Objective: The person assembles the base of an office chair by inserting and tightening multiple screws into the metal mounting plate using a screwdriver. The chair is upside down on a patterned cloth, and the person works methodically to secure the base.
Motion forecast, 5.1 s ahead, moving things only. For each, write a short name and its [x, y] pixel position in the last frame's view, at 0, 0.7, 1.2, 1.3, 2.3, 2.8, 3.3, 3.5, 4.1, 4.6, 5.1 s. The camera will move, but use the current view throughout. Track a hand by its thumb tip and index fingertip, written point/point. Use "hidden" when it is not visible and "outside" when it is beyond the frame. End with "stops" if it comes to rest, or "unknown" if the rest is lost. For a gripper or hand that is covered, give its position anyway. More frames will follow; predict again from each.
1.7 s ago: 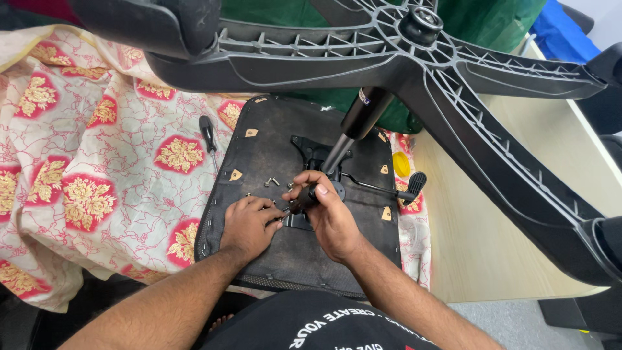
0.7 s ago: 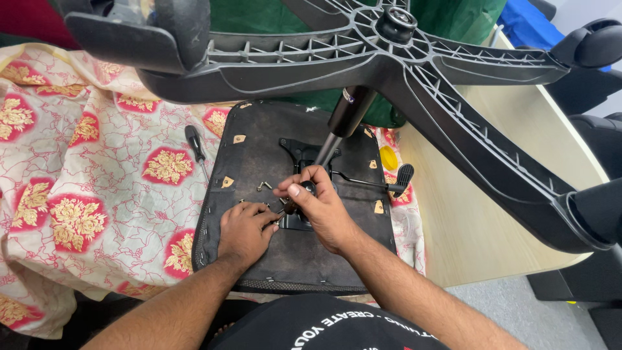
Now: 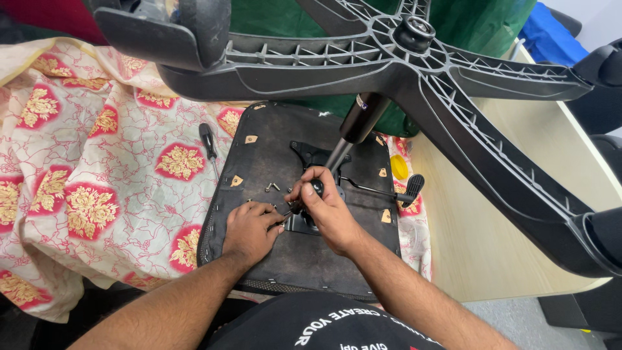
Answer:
black-handled screwdriver: [305, 195] [303, 190] [313, 189] [317, 190] [305, 196] [288, 190] [292, 189] [289, 193] [290, 193] [286, 197] [291, 193]
right hand: [306, 185]/[302, 179] [288, 197]/[294, 181] [308, 184]/[317, 172] [318, 180]/[328, 171] [297, 197]/[307, 167] [282, 193]/[280, 173] [273, 186]/[280, 181] [293, 171]/[287, 175] [294, 168]/[285, 172] [293, 180]/[283, 179] [305, 175]/[283, 174]

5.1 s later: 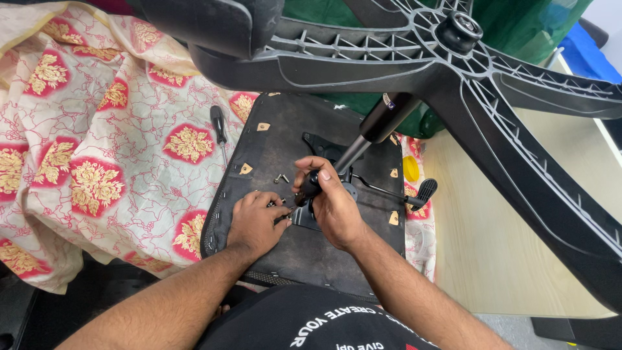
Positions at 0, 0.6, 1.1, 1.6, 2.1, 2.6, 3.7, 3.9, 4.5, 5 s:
right hand: [324, 172]/[300, 168] [318, 166]/[305, 168] [319, 177]/[309, 173] [329, 175]/[310, 168] [308, 189]/[308, 177] [337, 180]/[317, 169] [298, 195]/[306, 162] [304, 202]/[304, 173] [304, 197]/[316, 179] [302, 195]/[326, 183]

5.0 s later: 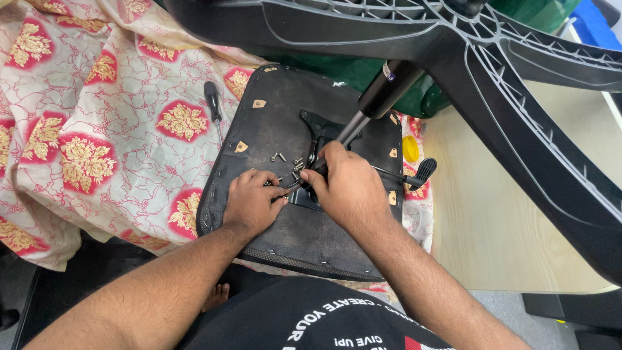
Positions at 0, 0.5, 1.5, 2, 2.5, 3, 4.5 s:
black-handled screwdriver: [316, 170] [349, 190] [358, 216] [363, 217] [369, 216] [410, 221] [371, 225]
short metal screw: hidden hidden hidden hidden [268, 149] [348, 219] hidden
left hand: [286, 202]/[285, 193] [271, 192]/[278, 185] [248, 196]/[248, 184] [268, 177]/[272, 165] [271, 148]/[274, 146] [347, 222]/[348, 218] [335, 239]/[330, 234]
right hand: [304, 175]/[329, 163] [346, 198]/[357, 179] [367, 223]/[376, 209] [371, 226]/[380, 211] [379, 224]/[389, 210] [422, 227]/[433, 216] [375, 238]/[371, 233]

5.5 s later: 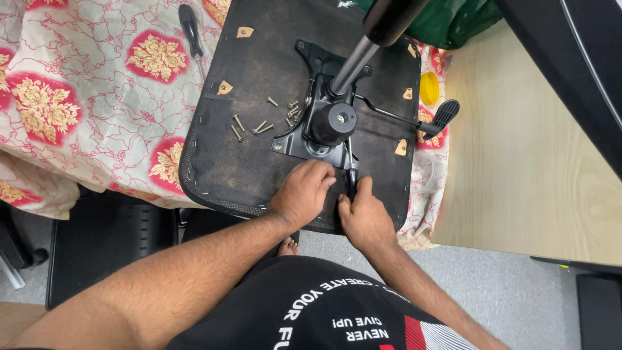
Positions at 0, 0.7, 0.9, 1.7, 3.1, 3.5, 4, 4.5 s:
black-handled screwdriver: [352, 178] [389, 160] [381, 159] [378, 164] [379, 157] [378, 156] [387, 164] [385, 166]
left hand: [330, 176]/[328, 172] [350, 154]/[324, 96] [354, 146]/[331, 97] [347, 146]/[328, 96] [344, 145]/[324, 98] [344, 143]/[321, 95] [334, 165]/[339, 153] [346, 160]/[341, 159]
right hand: [344, 195]/[361, 189] [369, 170]/[371, 158] [363, 174]/[363, 157] [359, 179]/[359, 160] [355, 159]/[360, 165] [353, 160]/[362, 164] [369, 171]/[374, 163] [367, 175]/[372, 164]

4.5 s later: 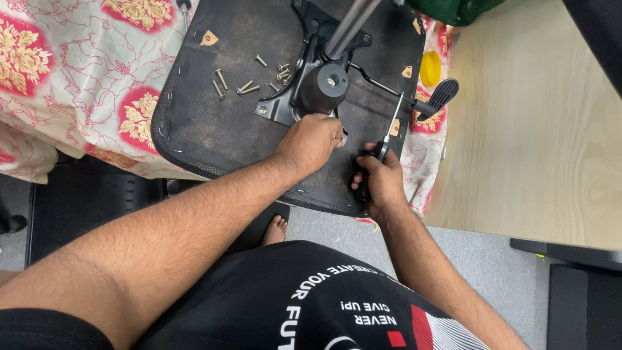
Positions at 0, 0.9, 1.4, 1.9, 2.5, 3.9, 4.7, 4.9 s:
black-handled screwdriver: [381, 151] [373, 151] [370, 150] [369, 152] [395, 144] [393, 121] [397, 122] [401, 122]
short metal screw: [340, 137] [325, 145] hidden hidden [320, 145] [309, 138] [323, 137] [322, 136]
left hand: [341, 142]/[336, 140] [336, 138]/[338, 134] [326, 139]/[326, 132] [319, 141]/[323, 131] [336, 140]/[330, 136] stops
right hand: [362, 159]/[367, 148] [354, 159]/[359, 148] [351, 159]/[355, 148] [349, 162]/[355, 149] [397, 162]/[417, 144] [395, 125]/[420, 94] [396, 129]/[421, 98] [401, 127]/[427, 97]

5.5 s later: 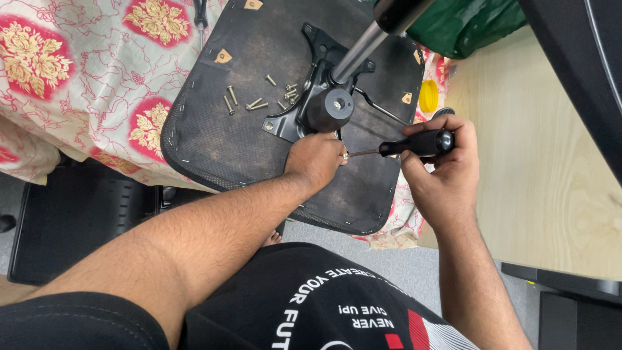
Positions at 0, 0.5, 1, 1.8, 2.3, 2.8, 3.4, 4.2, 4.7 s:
black-handled screwdriver: [406, 146] [399, 142] [399, 148] [412, 161] [441, 190] [432, 184] [438, 191] [398, 169] [373, 168]
short metal screw: [345, 156] [347, 156] [351, 158] [384, 182] [384, 182] [384, 182] [384, 182] [384, 182] hidden
left hand: [347, 160]/[340, 159] [348, 162]/[339, 158] [347, 163]/[341, 158] [346, 160]/[342, 162] [346, 161]/[344, 157] [343, 151]/[319, 91] [343, 135]/[321, 88] [353, 143]/[324, 84] [354, 141]/[325, 85]
right hand: [408, 151]/[431, 125] [417, 139]/[418, 117] [398, 128]/[421, 131] [463, 145]/[438, 138] [486, 181]/[492, 180] [472, 188]/[468, 182] [479, 201]/[478, 190] [411, 156]/[421, 159] [358, 159]/[370, 160]

